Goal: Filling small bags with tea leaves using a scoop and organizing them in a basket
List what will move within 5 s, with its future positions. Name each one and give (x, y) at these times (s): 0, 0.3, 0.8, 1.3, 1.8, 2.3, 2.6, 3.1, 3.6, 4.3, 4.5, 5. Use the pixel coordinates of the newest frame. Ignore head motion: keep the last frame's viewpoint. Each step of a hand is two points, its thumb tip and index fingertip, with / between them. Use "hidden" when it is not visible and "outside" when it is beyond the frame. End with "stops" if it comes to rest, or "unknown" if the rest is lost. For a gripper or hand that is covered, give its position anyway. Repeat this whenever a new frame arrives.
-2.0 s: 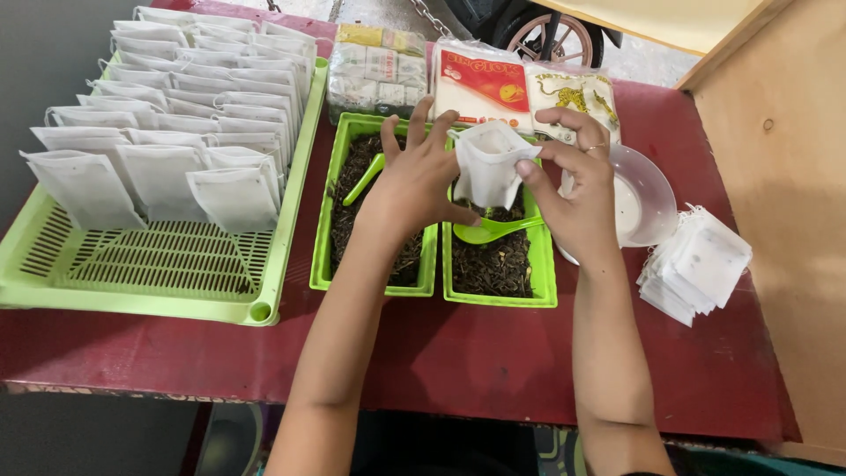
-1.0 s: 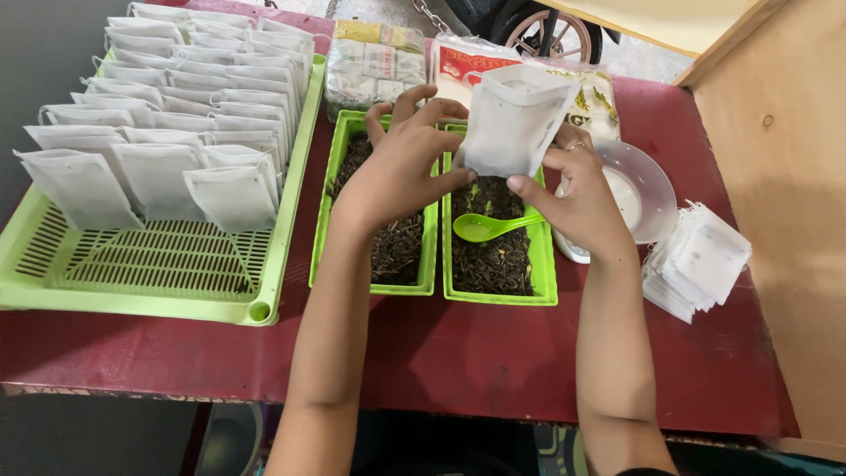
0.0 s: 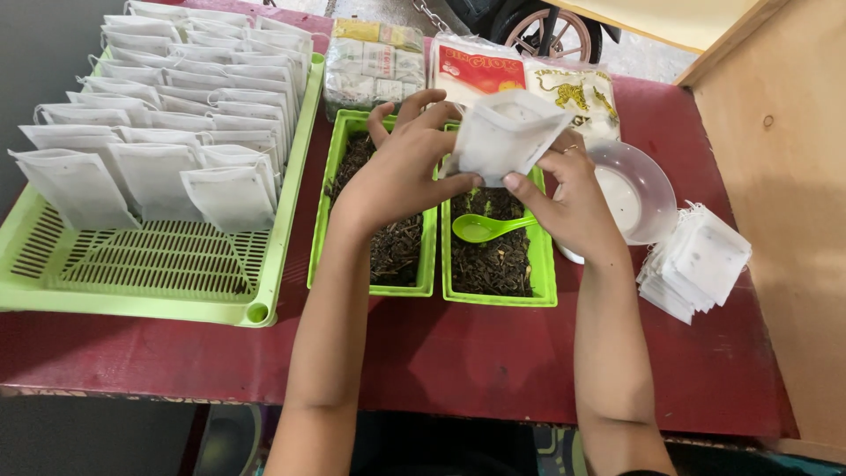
white drawstring tea bag: (508, 138) (512, 149) (509, 150) (511, 158) (506, 162) (515, 158) (518, 157) (511, 179) (492, 187) (502, 183) (499, 190) (491, 193)
left hand: (479, 185)/(456, 182) (481, 198)/(471, 173) (483, 200)/(470, 180) (489, 196)/(463, 186) (486, 180)/(479, 166) (492, 190)/(484, 171) (481, 176)/(475, 173) (500, 194)/(498, 161) (482, 173)/(494, 152) (493, 184)/(491, 148) (495, 186)/(497, 168) (488, 180)/(488, 168)
right hand: (506, 173)/(499, 160) (500, 176)/(497, 157) (502, 175)/(503, 155) (505, 174)/(498, 164) (522, 168)/(516, 150) (542, 158)/(550, 152) (547, 155)/(541, 143) (504, 176)/(516, 165) (520, 170)/(500, 149) (503, 181)/(524, 175) (499, 185)/(522, 178) (509, 170)/(512, 164)

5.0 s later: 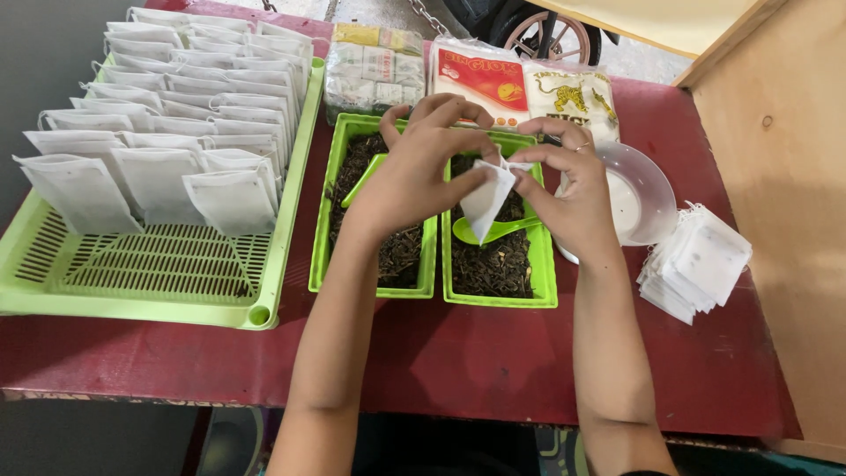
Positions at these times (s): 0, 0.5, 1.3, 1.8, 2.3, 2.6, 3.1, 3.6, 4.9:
white drawstring tea bag: (489, 194) (481, 196) (492, 188) (485, 173) (473, 159) (473, 160) (471, 162) stops
green plastic scoop: (493, 230) (493, 230) (493, 230) (493, 230) (490, 229) (491, 213) (524, 164) (523, 165) (508, 193)
left hand: (487, 181)/(486, 170) (489, 178)/(479, 169) (514, 217)/(506, 165) (461, 212)/(455, 181) (447, 200)/(438, 172) stops
right hand: (507, 171)/(511, 165) (513, 170)/(511, 169) (514, 176)/(520, 165) (528, 166)/(528, 150) (529, 237)/(527, 225) (514, 210)/(520, 200) (529, 158)/(533, 153) (529, 164)/(530, 159) (525, 175)/(528, 173)

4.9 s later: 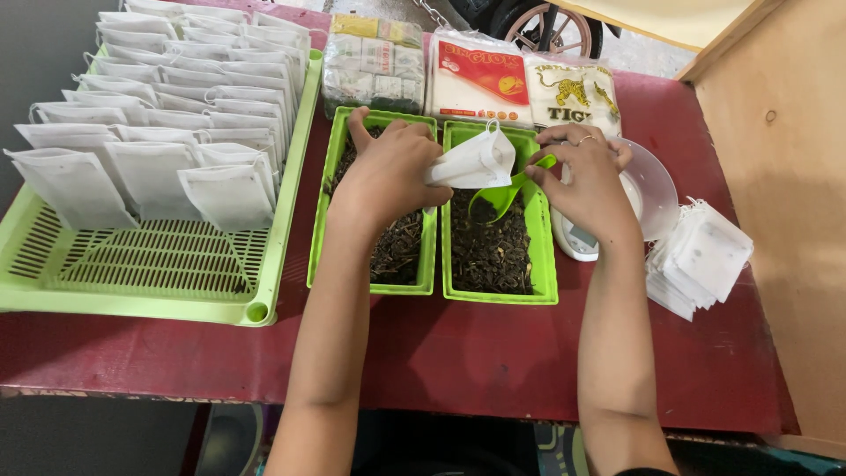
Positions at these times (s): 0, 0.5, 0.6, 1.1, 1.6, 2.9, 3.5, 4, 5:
white drawstring tea bag: (471, 161) (455, 170) (458, 176) (475, 174) (451, 145) (487, 162) (499, 142) (517, 124) (514, 117)
green plastic scoop: (509, 189) (560, 148) (560, 149) (546, 141) (561, 125) (493, 223) stops
left hand: (447, 197)/(434, 170) (419, 203)/(402, 198) (424, 208)/(407, 200) (466, 210)/(432, 204) (442, 183)/(411, 184) (471, 225)/(461, 179) (483, 193)/(479, 167) (478, 180)/(458, 173) (480, 169)/(467, 167)
right hand: (527, 171)/(530, 169) (619, 128)/(618, 129) (622, 126)/(618, 131) (594, 147)/(590, 138) (614, 118)/(618, 116) (511, 167)/(518, 169) (511, 173)/(510, 150) (505, 171)/(506, 143) (496, 177)/(501, 148)

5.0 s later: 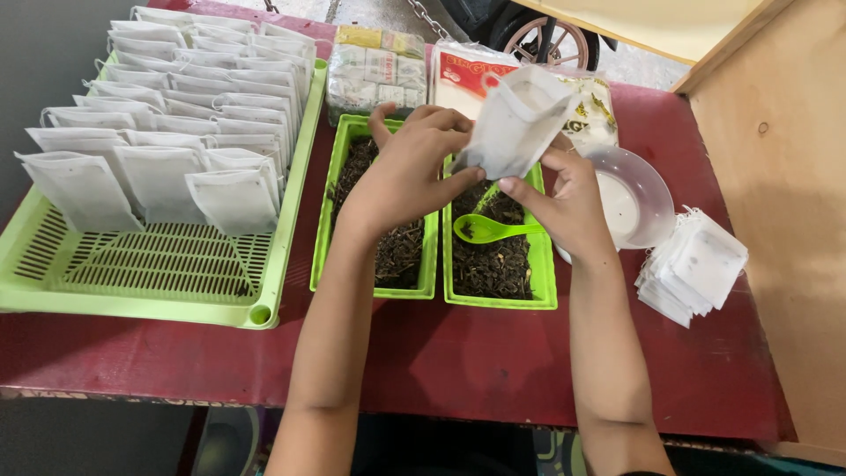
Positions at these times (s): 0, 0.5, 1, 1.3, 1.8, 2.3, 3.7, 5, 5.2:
white drawstring tea bag: (516, 126) (512, 138) (504, 161) (501, 160) (491, 156) (476, 157) (629, 141) (627, 159) (627, 159)
left hand: (482, 175)/(470, 173) (488, 196)/(477, 179) (483, 179)/(473, 172) (478, 174)/(466, 171) (454, 156)/(456, 163) (451, 142)/(452, 139) (601, 122)/(598, 133) (604, 138)/(597, 125) (602, 137)/(594, 127)
right hand: (497, 182)/(502, 155) (506, 171)/(504, 151) (503, 164)/(500, 154) (502, 167)/(504, 158) (518, 155)/(513, 154) (510, 153)/(515, 160) (667, 144)/(668, 141) (688, 182)/(690, 169) (689, 188)/(691, 175)

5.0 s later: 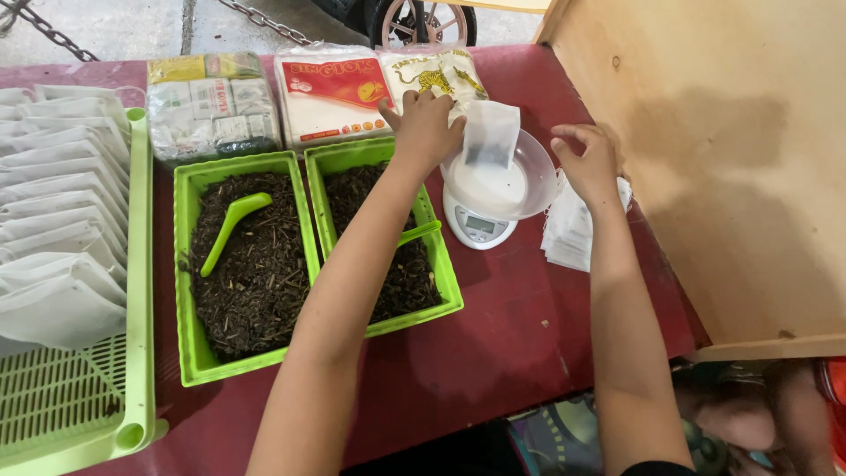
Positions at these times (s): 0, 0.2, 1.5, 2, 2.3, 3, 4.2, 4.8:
white drawstring tea bag: (490, 135) (490, 135) (503, 133) (465, 115) (376, 115) outside (58, 311) (69, 308)
left hand: (461, 120)/(452, 107) (459, 120)/(450, 110) (477, 125)/(478, 122) (430, 110)/(431, 109) (335, 112)/(336, 112) outside outside (253, 156)/(242, 133)
right hand: (553, 142)/(552, 129) (555, 148)/(554, 134) (528, 138)/(531, 130) (493, 115)/(501, 114) (406, 112)/(409, 101) outside (13, 282)/outside (278, 160)/(263, 152)

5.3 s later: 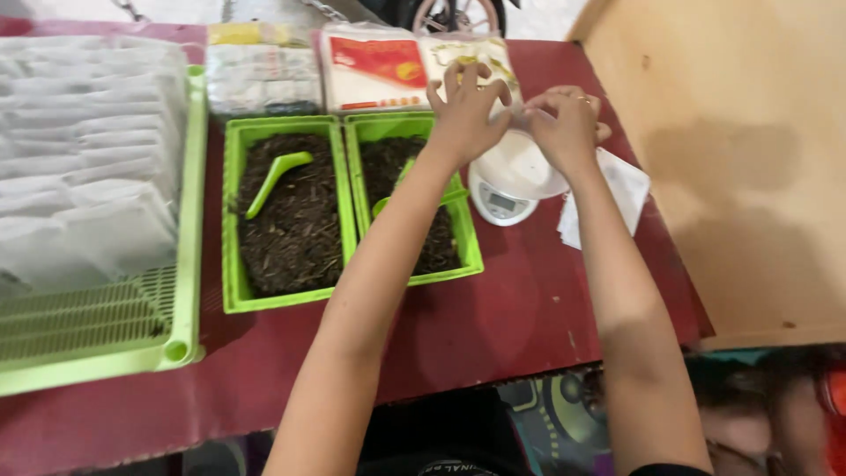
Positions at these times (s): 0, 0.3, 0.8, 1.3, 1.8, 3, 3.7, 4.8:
white drawstring tea bag: (619, 190) (619, 190) (619, 190) (603, 168) (556, 92) (380, 149) (387, 172) (379, 168)
left hand: (508, 117)/(505, 104) (573, 135)/(566, 128) (589, 159)/(585, 146) (592, 153)/(583, 147) (547, 77)/(538, 113) (363, 144)/(358, 125) (367, 146)/(348, 144) (374, 149)/(360, 144)
right hand: (525, 108)/(523, 110) (611, 154)/(595, 155) (598, 171)/(626, 165) (633, 139)/(625, 136) (549, 103)/(541, 103) (385, 123)/(381, 115) (369, 142)/(386, 140) (379, 130)/(391, 130)

